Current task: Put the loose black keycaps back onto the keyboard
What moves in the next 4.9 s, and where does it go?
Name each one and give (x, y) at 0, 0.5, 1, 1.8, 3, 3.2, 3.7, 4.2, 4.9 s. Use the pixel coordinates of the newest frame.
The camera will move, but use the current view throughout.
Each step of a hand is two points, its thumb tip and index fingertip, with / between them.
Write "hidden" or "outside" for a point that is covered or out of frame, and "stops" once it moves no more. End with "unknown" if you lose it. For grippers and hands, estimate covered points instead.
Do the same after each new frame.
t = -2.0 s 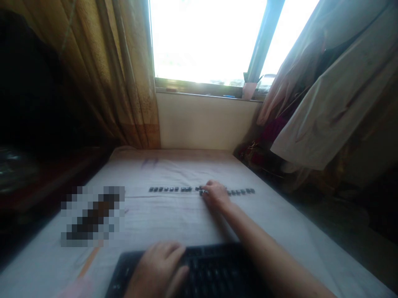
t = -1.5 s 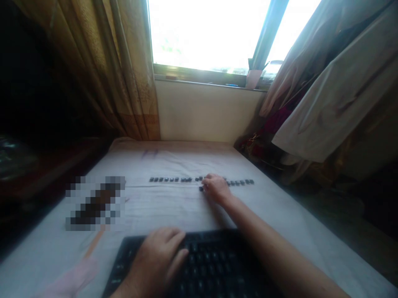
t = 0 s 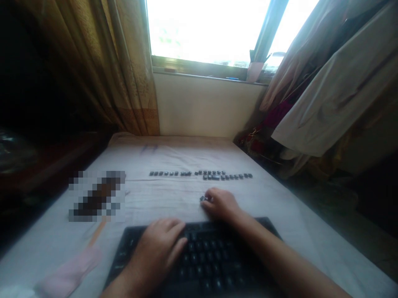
small black keycap: (202, 199) (207, 213) (204, 230) (202, 235) hidden hidden hidden hidden hidden
small black keycap: (205, 178) (205, 178) (205, 178) (205, 178) (205, 178) (205, 178) (205, 178) (210, 227) (208, 233)
left hand: (182, 237)/(187, 226) (183, 237)/(187, 226) (188, 243)/(194, 231) (195, 252)/(204, 241) (184, 243)/(189, 226) (184, 244)/(189, 225) (187, 242)/(190, 226) (192, 249)/(198, 232) (204, 260)/(210, 239)
right hand: (205, 201)/(206, 199) (211, 217)/(210, 215) (207, 240)/(204, 236) (205, 238)/(203, 239) (213, 180)/(209, 179) (208, 177)/(205, 176) (206, 180)/(204, 179) (214, 236)/(210, 232) (211, 237)/(206, 235)

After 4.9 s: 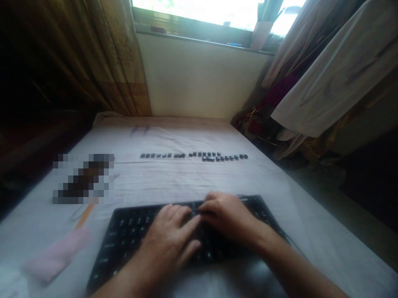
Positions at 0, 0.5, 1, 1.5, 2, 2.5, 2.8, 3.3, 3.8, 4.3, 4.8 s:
black keyboard: (189, 233) (189, 233) (189, 233) (189, 233) (171, 233) (164, 237) stops
wide black keycap: (205, 159) (205, 159) (205, 159) (205, 159) (205, 159) (205, 159) (204, 157) (197, 199) (187, 213) (189, 212) (188, 216)
left hand: (195, 236)/(201, 218) (197, 238)/(202, 218) (198, 237)/(202, 218) (190, 247)/(191, 207) (169, 223)/(174, 206) (168, 222)/(170, 206) (167, 221)/(170, 206) (171, 225)/(174, 207) (181, 239)/(191, 219) (183, 237)/(191, 220) (186, 235)/(190, 222)
right hand: (202, 216)/(198, 213) (203, 213)/(199, 214) (203, 209)/(204, 210) (219, 195)/(216, 196) (212, 201)/(209, 206) (209, 160)/(205, 158) (205, 159)/(203, 158) (200, 203)/(196, 200) (191, 219)/(187, 215) (193, 212)/(188, 213) (191, 211)/(192, 214)

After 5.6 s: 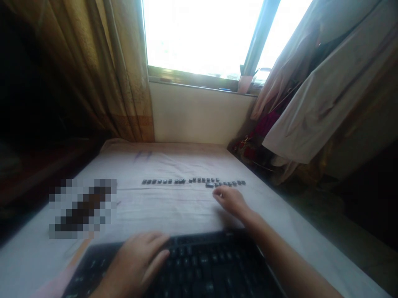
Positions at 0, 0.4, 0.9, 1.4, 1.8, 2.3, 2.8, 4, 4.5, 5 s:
wide black keycap: (209, 185) (209, 185) (210, 186) (202, 239) (201, 245) (202, 247) (202, 248) hidden hidden hidden
small black keycap: (216, 185) (216, 185) (216, 185) (216, 185) (216, 185) (216, 185) (216, 185) (219, 185) (219, 208) (212, 244)
left hand: (167, 250)/(172, 239) (166, 249)/(171, 239) (168, 248)/(171, 239) (175, 264)/(178, 240) (193, 289)/(198, 252) (196, 286)/(199, 252) (198, 283)/(198, 254) (194, 264)/(195, 235) (196, 271)/(207, 250) (204, 278)/(211, 252)
right hand: (216, 195)/(213, 196) (212, 186)/(210, 185) (212, 189)/(210, 187) (207, 250)/(201, 244) (206, 252)/(199, 249) (207, 253)/(201, 249) (206, 250)/(201, 251) (218, 186)/(216, 185) (220, 213)/(217, 210) (216, 251)/(209, 246)

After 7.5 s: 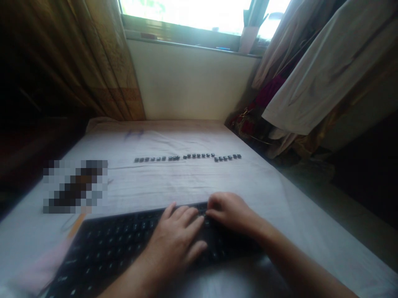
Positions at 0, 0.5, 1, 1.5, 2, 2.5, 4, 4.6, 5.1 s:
small black keycap: (216, 160) (216, 160) (216, 160) (217, 158) (214, 198) (213, 212) hidden hidden hidden
small black keycap: (221, 159) (221, 159) (221, 159) (221, 159) (221, 159) (221, 159) (221, 159) (221, 158) (224, 198)
left hand: (207, 242)/(206, 219) (195, 229)/(199, 214) (180, 217)/(184, 207) (180, 216)/(183, 206) (182, 219)/(184, 205) (205, 235)/(213, 219) (192, 217)/(191, 203) (192, 217)/(192, 204) (196, 217)/(195, 201)
right hand: (208, 211)/(208, 213) (212, 200)/(214, 204) (223, 163)/(220, 161) (217, 159)/(215, 159) (217, 202)/(212, 200) (215, 214)/(209, 213) (230, 164)/(225, 161) (223, 159)/(220, 158) (228, 205)/(222, 203)

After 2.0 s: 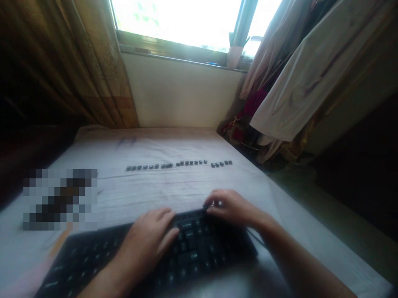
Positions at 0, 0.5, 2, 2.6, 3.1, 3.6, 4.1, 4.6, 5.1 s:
small black keycap: (205, 206) (205, 220) hidden hidden hidden hidden hidden hidden hidden
small black keycap: (213, 166) (213, 166) (213, 166) (213, 165) (215, 205) (210, 216) stops
left hand: (175, 229)/(176, 214) (198, 245)/(205, 227) (184, 227)/(184, 212) (185, 226)/(184, 213) (189, 226)/(187, 210) (205, 244)/(210, 222) (209, 246)/(210, 223) stops
right hand: (209, 210)/(205, 208) (207, 222)/(202, 221) (221, 171)/(217, 168) (215, 166)/(213, 165) (220, 212)/(214, 210) (216, 220)/(211, 221) (214, 218)/(209, 221) stops

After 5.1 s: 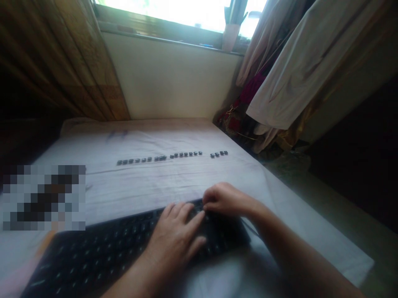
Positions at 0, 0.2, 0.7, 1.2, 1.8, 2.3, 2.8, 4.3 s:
small black keycap: (213, 156) (213, 156) (213, 156) (213, 156) (213, 154) (215, 192) (211, 201) (213, 206)
left hand: (203, 235)/(205, 213) (203, 235)/(205, 213) (203, 236)/(204, 215) (186, 221)/(187, 202) (183, 222)/(185, 203) (187, 221)/(186, 201) (205, 233)/(211, 212) (209, 228)/(212, 209)
right hand: (207, 207)/(203, 210) (207, 207)/(203, 210) (208, 203)/(205, 205) (221, 164)/(217, 162) (214, 156)/(211, 155) (218, 199)/(211, 196) (214, 208)/(209, 208) (216, 210)/(211, 208)

